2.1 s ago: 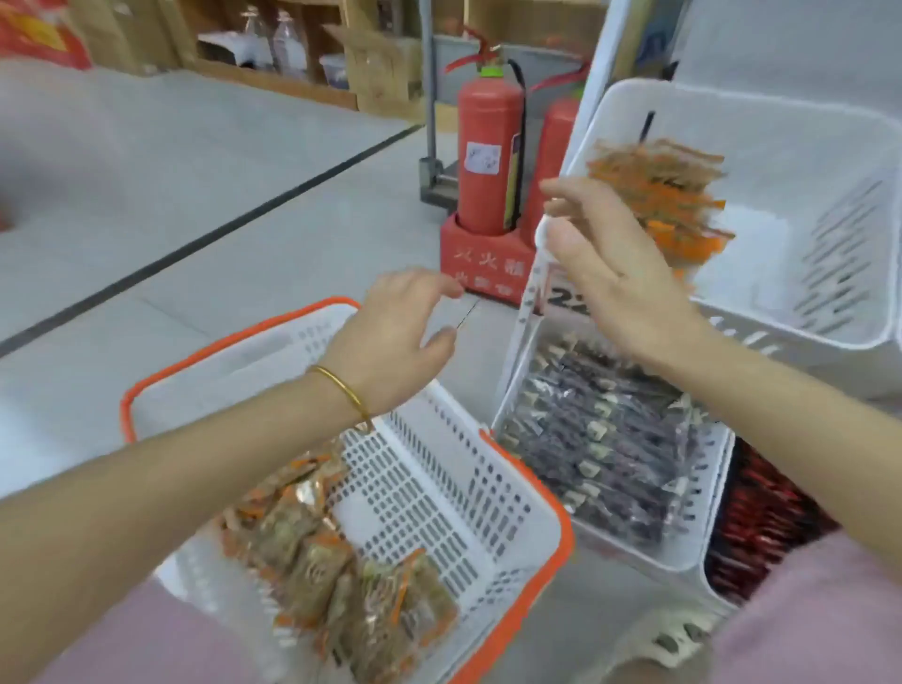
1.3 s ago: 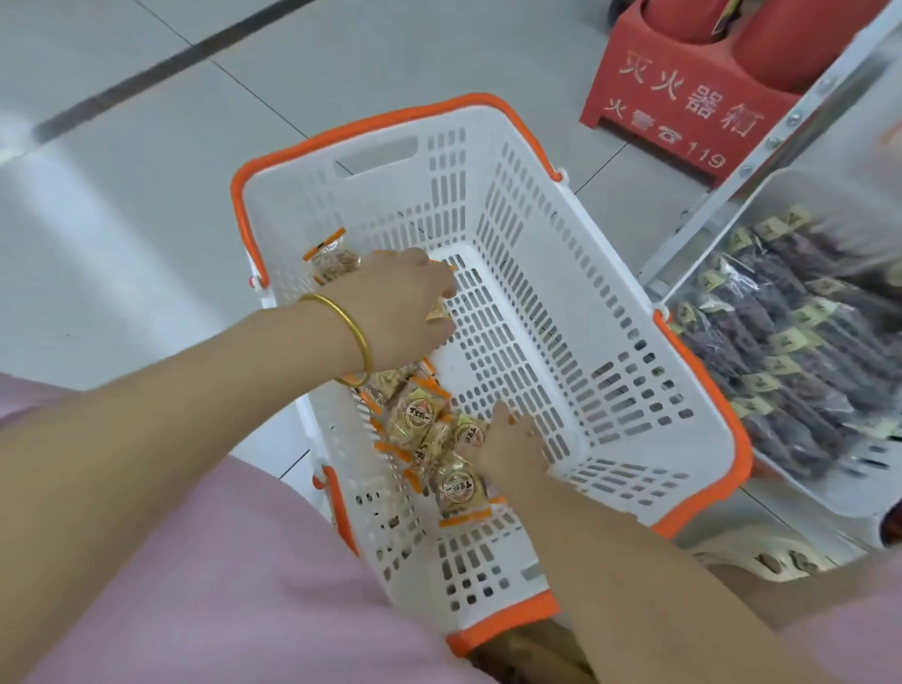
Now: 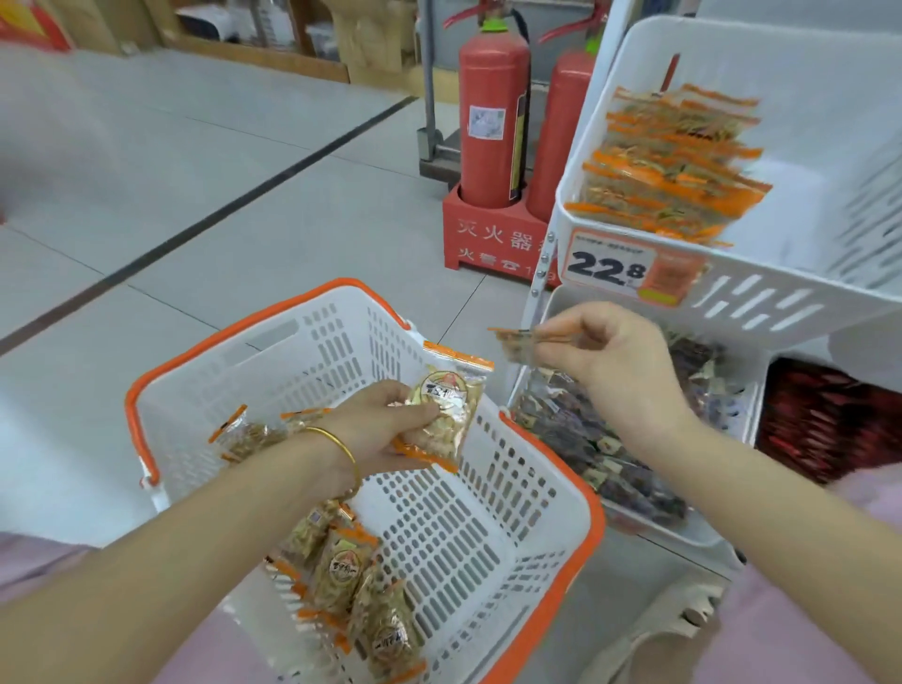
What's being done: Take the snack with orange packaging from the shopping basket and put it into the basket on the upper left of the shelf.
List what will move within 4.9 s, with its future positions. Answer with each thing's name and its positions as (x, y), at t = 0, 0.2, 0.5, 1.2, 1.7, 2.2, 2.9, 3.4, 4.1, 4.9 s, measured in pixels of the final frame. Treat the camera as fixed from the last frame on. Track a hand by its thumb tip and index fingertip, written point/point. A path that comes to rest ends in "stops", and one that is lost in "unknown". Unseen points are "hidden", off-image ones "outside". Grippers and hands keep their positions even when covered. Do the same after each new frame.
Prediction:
orange-edged snack packet: (519, 344) (462, 389) (458, 382) (512, 371) (513, 387) (873, 142) (794, 261) hidden hidden hidden
orange-edged snack packet: (444, 406) (455, 355) (458, 344) (439, 355) (476, 375) (856, 151) hidden hidden hidden hidden
orange-edged snack packet: hidden hidden hidden hidden hidden hidden hidden (328, 574) (345, 548) (448, 426)
orange-edged snack packet: hidden hidden hidden hidden hidden hidden hidden hidden (293, 430) (389, 409)
left hand: (442, 406)/(434, 408) (431, 370)/(454, 368) (456, 376)/(456, 356) (420, 319)/(439, 331) (517, 390)/(500, 353) (737, 228)/(709, 146) (668, 294)/(655, 216) (294, 435)/(287, 381) (305, 429)/(306, 393) (389, 392)/(402, 376)
right hand: (528, 344)/(534, 336) (491, 408)/(467, 394) (516, 412)/(460, 395) (525, 321)/(528, 321) (516, 311)/(525, 264) (871, 142)/(886, 108) (801, 200)/(759, 223) (341, 520)/(341, 501) (349, 538)/(376, 533) (460, 405)/(459, 382)

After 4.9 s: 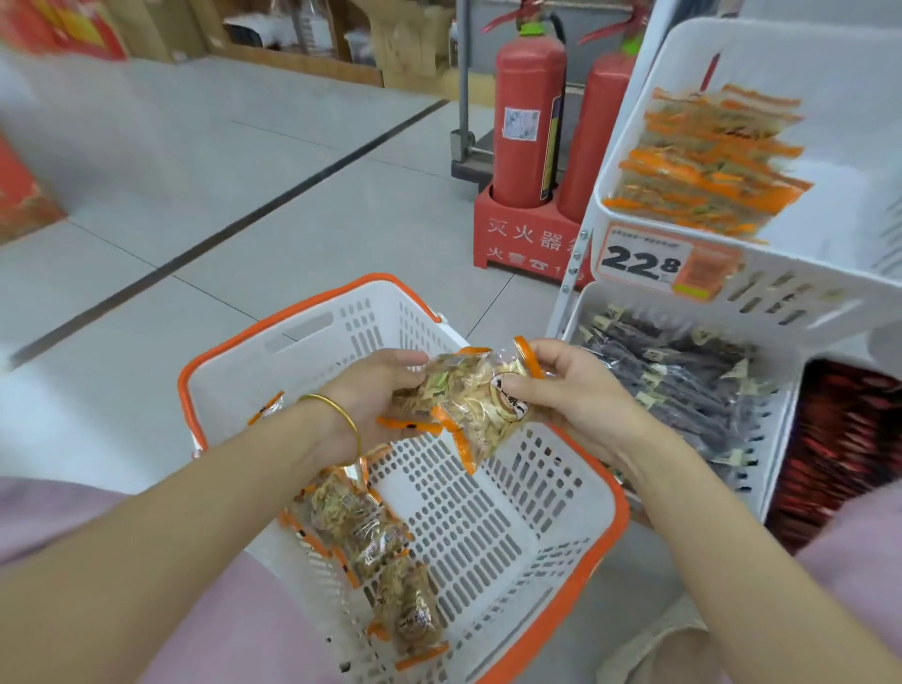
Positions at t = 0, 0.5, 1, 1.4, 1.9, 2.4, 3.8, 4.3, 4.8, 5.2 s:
orange-edged snack packet: (486, 405) (514, 390) (538, 393) (520, 384) (623, 318) (861, 216) (825, 246) stops
orange-edged snack packet: (427, 391) (463, 385) (467, 385) (491, 334) (605, 299) (872, 205) hidden hidden hidden hidden
orange-edged snack packet: hidden hidden hidden hidden hidden hidden hidden (408, 609) (402, 548) (454, 452)
left hand: (427, 375)/(439, 360) (468, 365)/(484, 377) (465, 384)/(480, 344) (500, 346)/(492, 332) (618, 348)/(592, 207) (808, 282)/(805, 132) (577, 339)/(583, 198) (361, 445)/(359, 365) (366, 439)/(360, 374) (431, 438)/(416, 456)
right hand: (495, 389)/(495, 367) (512, 352)/(521, 352) (519, 358)/(532, 355) (517, 332)/(533, 328) (631, 311)/(613, 284) (865, 206)/(871, 177) (702, 233)/(713, 172) (387, 562)/(423, 534) (396, 555)/(409, 538) (447, 446)/(450, 434)

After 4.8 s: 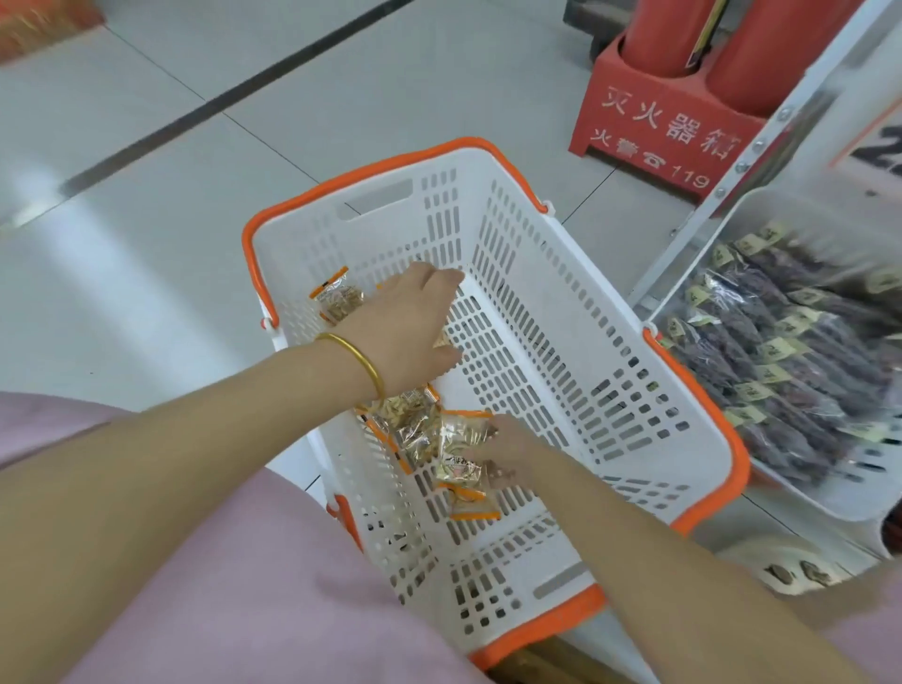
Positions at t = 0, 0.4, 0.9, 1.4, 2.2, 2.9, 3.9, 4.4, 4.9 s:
orange-edged snack packet: (462, 448) (562, 372) (642, 341) (644, 309) outside outside outside hidden hidden
orange-edged snack packet: hidden (520, 382) (572, 324) (627, 297) outside hidden hidden hidden hidden
orange-edged snack packet: hidden hidden hidden hidden hidden hidden hidden (402, 399) (394, 382)
left hand: (464, 340)/(462, 261) (540, 352)/(516, 368) (568, 298)/(571, 290) (642, 324)/(637, 279) outside outside outside (409, 300)/(399, 273) (376, 307)/(369, 284)
right hand: (459, 456)/(472, 441) (568, 367)/(559, 350) (676, 337)/(688, 318) (665, 321)/(676, 322) outside outside outside (465, 346)/(473, 306) (377, 387)/(429, 355)

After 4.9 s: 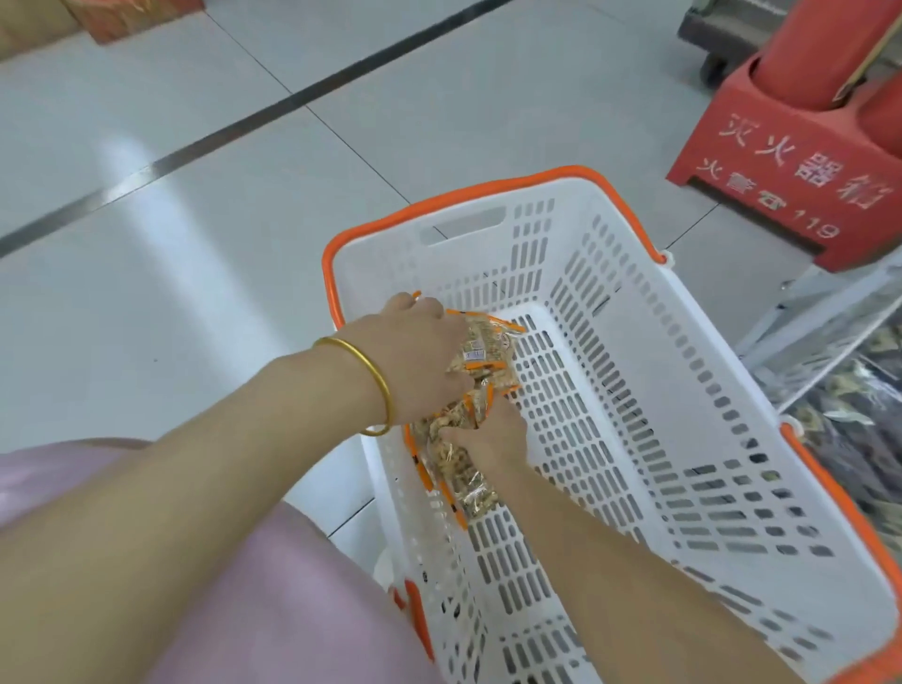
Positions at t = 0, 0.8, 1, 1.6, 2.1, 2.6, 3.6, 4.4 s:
orange-edged snack packet: (458, 423) (787, 461) (892, 485) outside outside hidden hidden outside
orange-edged snack packet: (472, 346) (658, 408) (730, 404) (864, 370) (873, 407) outside hidden hidden
left hand: (471, 365)/(460, 331) (695, 373)/(702, 385) (774, 379)/(776, 383) outside outside outside unknown
right hand: (438, 425)/(495, 392) (751, 428)/(722, 395) (831, 436)/(801, 400) (846, 469)/outside outside outside unknown

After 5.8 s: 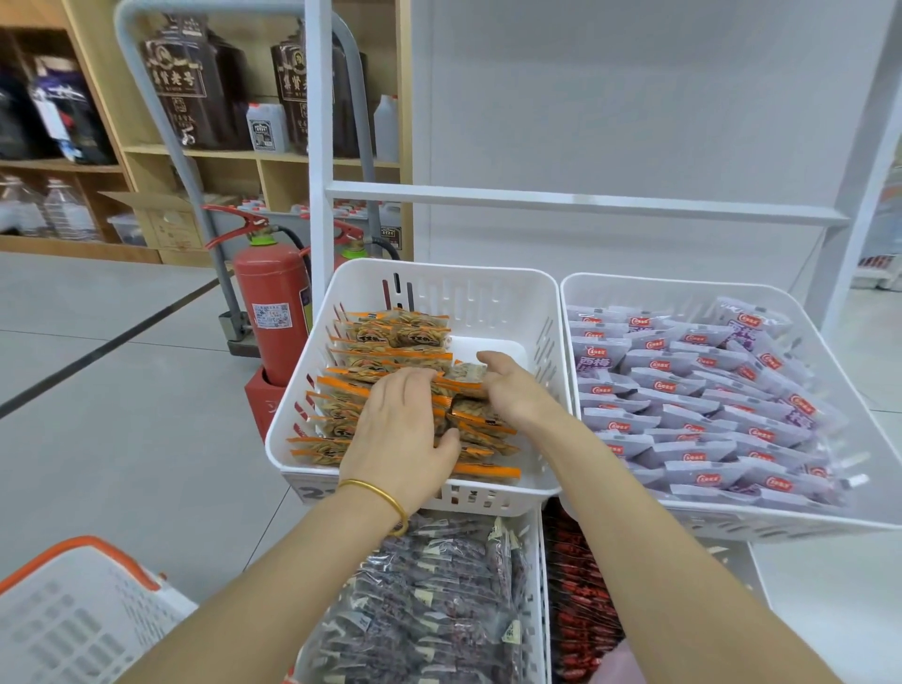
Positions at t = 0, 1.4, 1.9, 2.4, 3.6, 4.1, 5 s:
orange-edged snack packet: hidden outside outside outside (300, 528) (491, 308) (469, 351)
orange-edged snack packet: hidden hidden outside outside (316, 507) (492, 310) hidden
left hand: (458, 410)/(436, 348) outside outside outside (327, 544)/(293, 408) (444, 386)/(419, 319) (442, 391)/(427, 330)
right hand: (486, 373)/(477, 350) outside outside outside (320, 520)/(317, 445) (506, 313)/(508, 301) (488, 308)/(474, 330)

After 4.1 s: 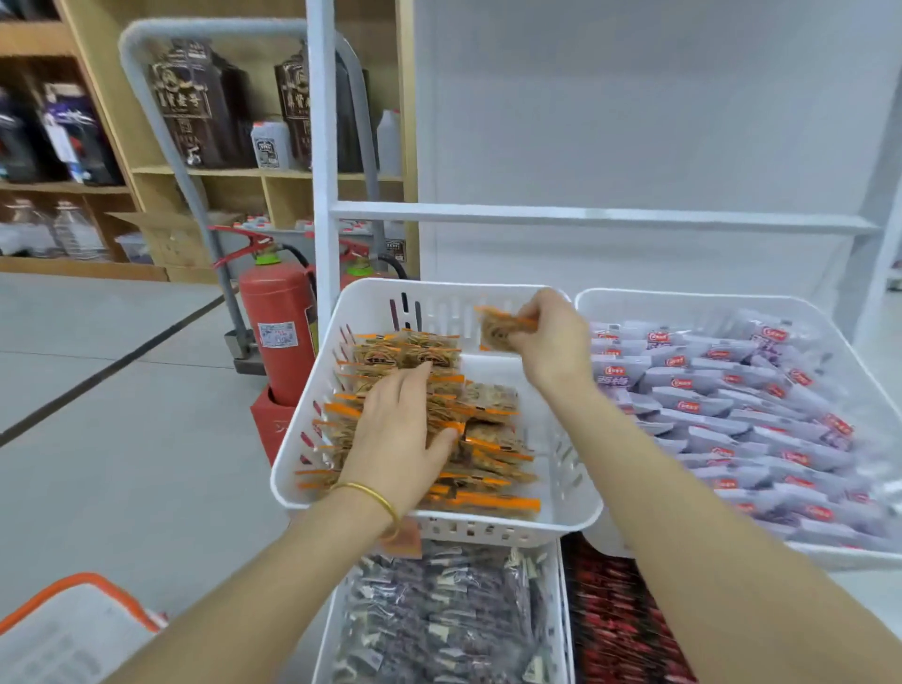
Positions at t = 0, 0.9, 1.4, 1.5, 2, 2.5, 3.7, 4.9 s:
orange-edged snack packet: (505, 330) (482, 374) (479, 375) (479, 375) hidden hidden hidden hidden
orange-edged snack packet: hidden hidden hidden hidden hidden outside outside (485, 348)
orange-edged snack packet: hidden hidden hidden hidden hidden outside outside (485, 346)
left hand: (457, 412)/(429, 342) (455, 417)/(437, 353) (448, 408)/(432, 349) (437, 396)/(425, 342) outside outside outside (461, 407)/(443, 350)
right hand: (519, 333)/(520, 320) (501, 328)/(486, 349) (507, 322)/(488, 340) (513, 316)/(487, 332) outside outside outside (492, 352)/(491, 338)

